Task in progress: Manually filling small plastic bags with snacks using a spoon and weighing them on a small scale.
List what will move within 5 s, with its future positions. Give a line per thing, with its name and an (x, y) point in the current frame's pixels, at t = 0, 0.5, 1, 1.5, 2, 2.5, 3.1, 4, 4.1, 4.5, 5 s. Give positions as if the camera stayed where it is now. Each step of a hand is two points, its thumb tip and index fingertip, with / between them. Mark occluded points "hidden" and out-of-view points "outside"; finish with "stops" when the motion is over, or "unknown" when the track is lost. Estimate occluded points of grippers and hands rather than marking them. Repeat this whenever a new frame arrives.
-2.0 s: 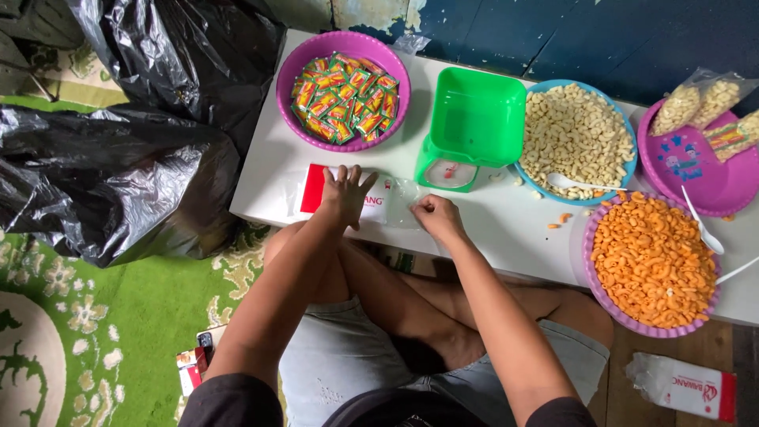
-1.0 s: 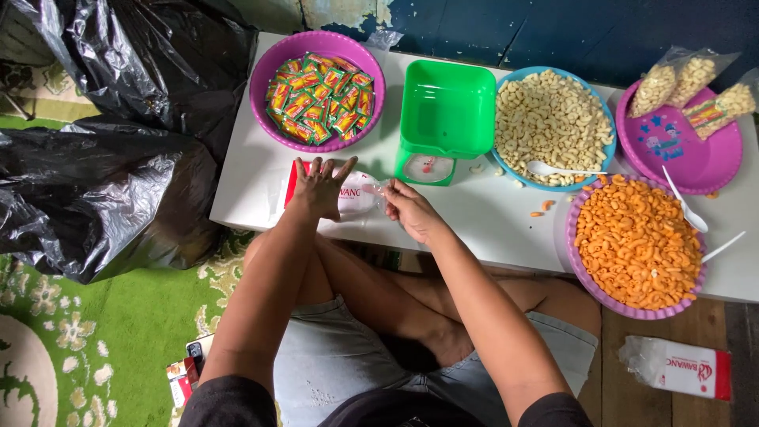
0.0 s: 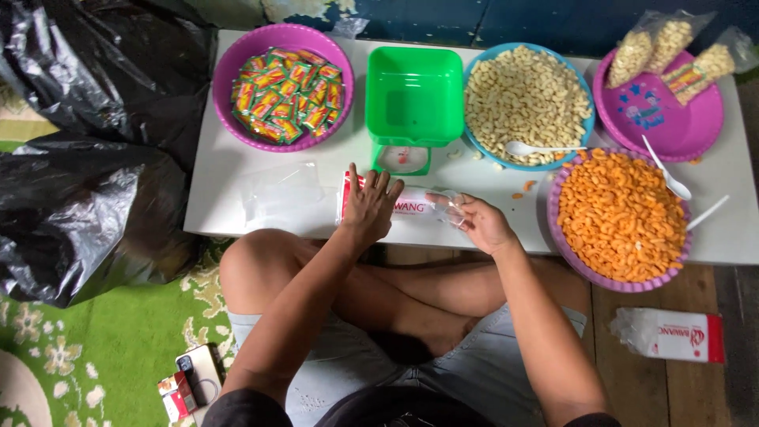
small clear plastic bag: hidden hidden hidden hidden hidden hidden (448, 206) (461, 207) (470, 205) (530, 195) (530, 199)
left hand: (383, 218)/(397, 188) (383, 209)/(375, 173) (380, 205)/(369, 178) (382, 206)/(370, 180) (392, 210)/(371, 181) (384, 206)/(368, 183) (385, 206)/(369, 184) (383, 206)/(372, 184) (387, 208)/(377, 188) (419, 232)/(424, 192) (452, 237)/(454, 181)
right hand: (458, 205)/(456, 207) (446, 218)/(444, 212) (435, 208)/(437, 208) (436, 210)/(437, 209) (443, 209)/(441, 205) (446, 207)/(448, 208) (445, 204)/(450, 211) (473, 197)/(474, 202) (489, 189)/(490, 196) (569, 174)/(552, 163) (573, 184)/(550, 171)

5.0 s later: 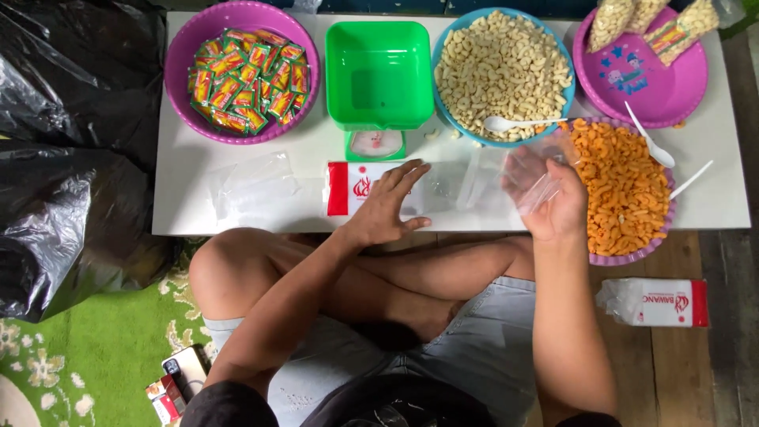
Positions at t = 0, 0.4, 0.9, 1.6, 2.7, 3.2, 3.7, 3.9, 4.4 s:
red and white pack of plastic bags: (382, 189) (375, 187) (383, 189) (378, 192) (374, 199) (260, 172) (272, 188) stops
small clear plastic bag: (510, 178) (491, 184) (470, 185) (468, 189) (448, 189) (437, 191) (436, 192) (436, 192) (443, 187)
left hand: (432, 224)/(430, 164) (441, 189)/(447, 179) (416, 175)/(420, 169) (403, 243)/(435, 178) (388, 199)/(426, 177) (290, 159)/(321, 138) (309, 207)/(334, 164) (303, 212)/(319, 148) (302, 155)/(294, 137)
right hand: (553, 160)/(530, 147) (558, 146)/(546, 139) (507, 165)/(516, 166) (494, 172)/(496, 168) (468, 178)/(465, 167) (468, 179)/(460, 174) stops

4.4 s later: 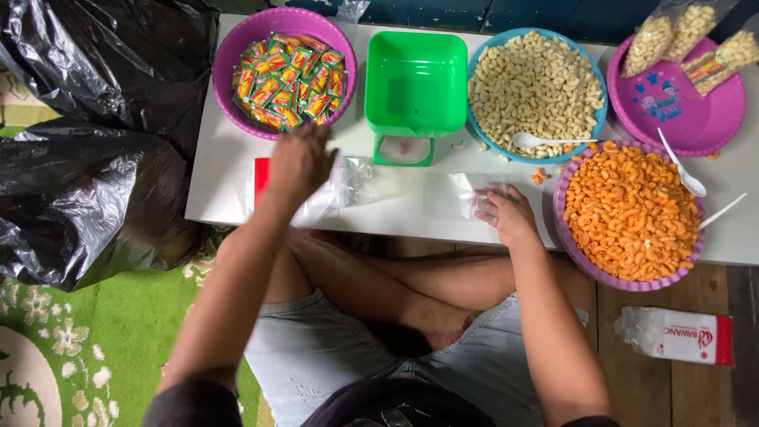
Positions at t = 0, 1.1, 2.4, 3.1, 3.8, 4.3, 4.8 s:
small clear plastic bag: (467, 197) (432, 208) (444, 204) (438, 196) (440, 197) (437, 194) (433, 197)
left hand: (335, 153)/(329, 135) (448, 200)/(428, 201) (428, 213)/(435, 191) (432, 206)/(433, 188) (433, 200)/(424, 189) (425, 205)/(424, 185) (416, 191)/(422, 181)
right hand: (489, 190)/(488, 185) (428, 214)/(438, 201) (461, 202)/(457, 201) (460, 186)/(457, 195) (458, 197)/(463, 191) (451, 201)/(454, 187) (450, 206)/(451, 197)

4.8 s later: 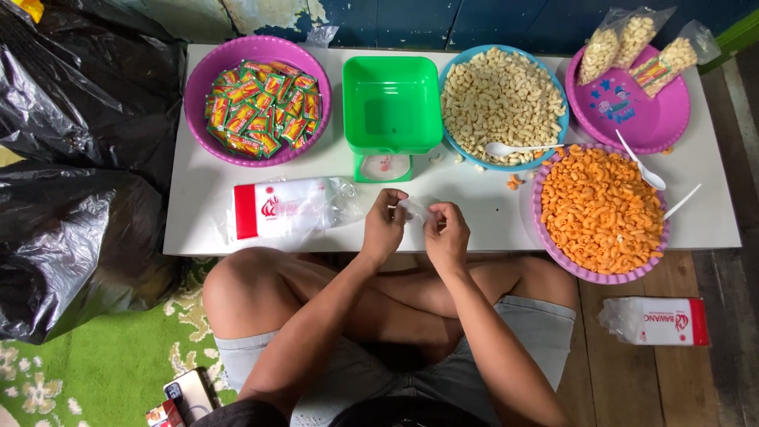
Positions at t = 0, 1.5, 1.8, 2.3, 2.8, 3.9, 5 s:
small clear plastic bag: (416, 211) (432, 216) (431, 216) (438, 213) (423, 213) (418, 218) (417, 212)
left hand: (399, 207)/(404, 197) (397, 188)/(410, 190) (398, 200)/(394, 181) (402, 192)/(399, 190) (406, 210)/(409, 202) (402, 205)/(404, 196) (398, 206)/(395, 200)
right hand: (434, 219)/(433, 209) (456, 220)/(454, 209) (455, 219)/(451, 211) (461, 221)/(461, 207) (434, 230)/(440, 220) (435, 215)/(434, 215) (434, 208)/(440, 221)

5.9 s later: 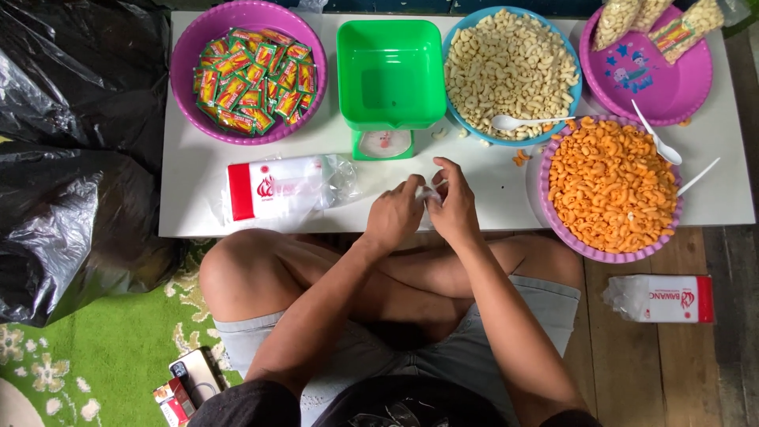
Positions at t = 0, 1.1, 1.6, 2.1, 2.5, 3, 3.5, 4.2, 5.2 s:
small clear plastic bag: (427, 193) (432, 198) (431, 209) (443, 188) (422, 188) (428, 178) (429, 188) (429, 190) (442, 164)
left hand: (417, 202)/(420, 185) (429, 214)/(433, 171) (417, 180)/(418, 188) (421, 181)/(421, 195) (403, 171)/(411, 186) (404, 174)/(404, 180) (419, 186)/(413, 172) (418, 199)/(421, 176) (431, 166)/(423, 167)
right hand: (434, 196)/(437, 161) (442, 203)/(444, 172) (449, 195)/(445, 193) (458, 190)/(471, 161) (425, 206)/(436, 196) (431, 198)/(439, 198) (452, 203)/(440, 198) (437, 193)/(434, 190) (507, 148)/(507, 149)

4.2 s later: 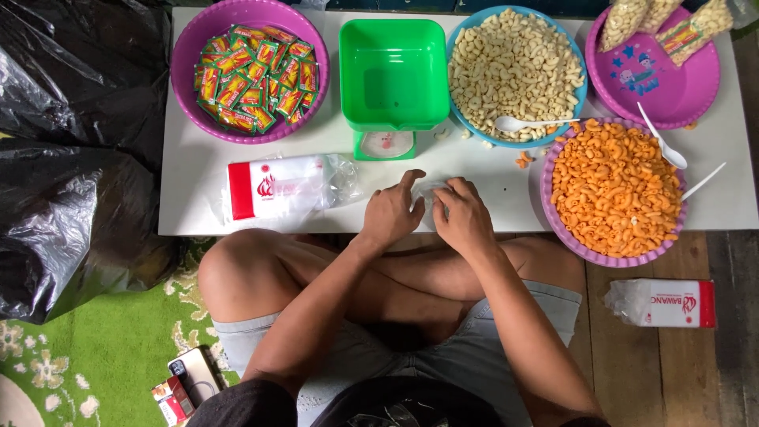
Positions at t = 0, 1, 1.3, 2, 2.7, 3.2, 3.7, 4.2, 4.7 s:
small clear plastic bag: (429, 193) (443, 167) stops
blue bowl of pale snacks: (517, 75) (517, 75) (514, 74) (498, 89) stops
white plastic spoon: (523, 123) (523, 123) (523, 123) (523, 123) (500, 137) (520, 125) (553, 138) (523, 129) (520, 128)
left hand: (419, 203)/(421, 179) (432, 170)/(425, 170) (428, 169)/(422, 170) (427, 170)/(421, 171) (431, 170)/(422, 173) stops
right hand: (438, 197)/(435, 193) (509, 152)/(509, 153) (513, 140)/(510, 146) (493, 156)/(488, 162) (521, 144)/(523, 134) (543, 130)/(543, 129) (570, 149)/(560, 143) (537, 144)/(527, 135) (540, 148)/(530, 135)

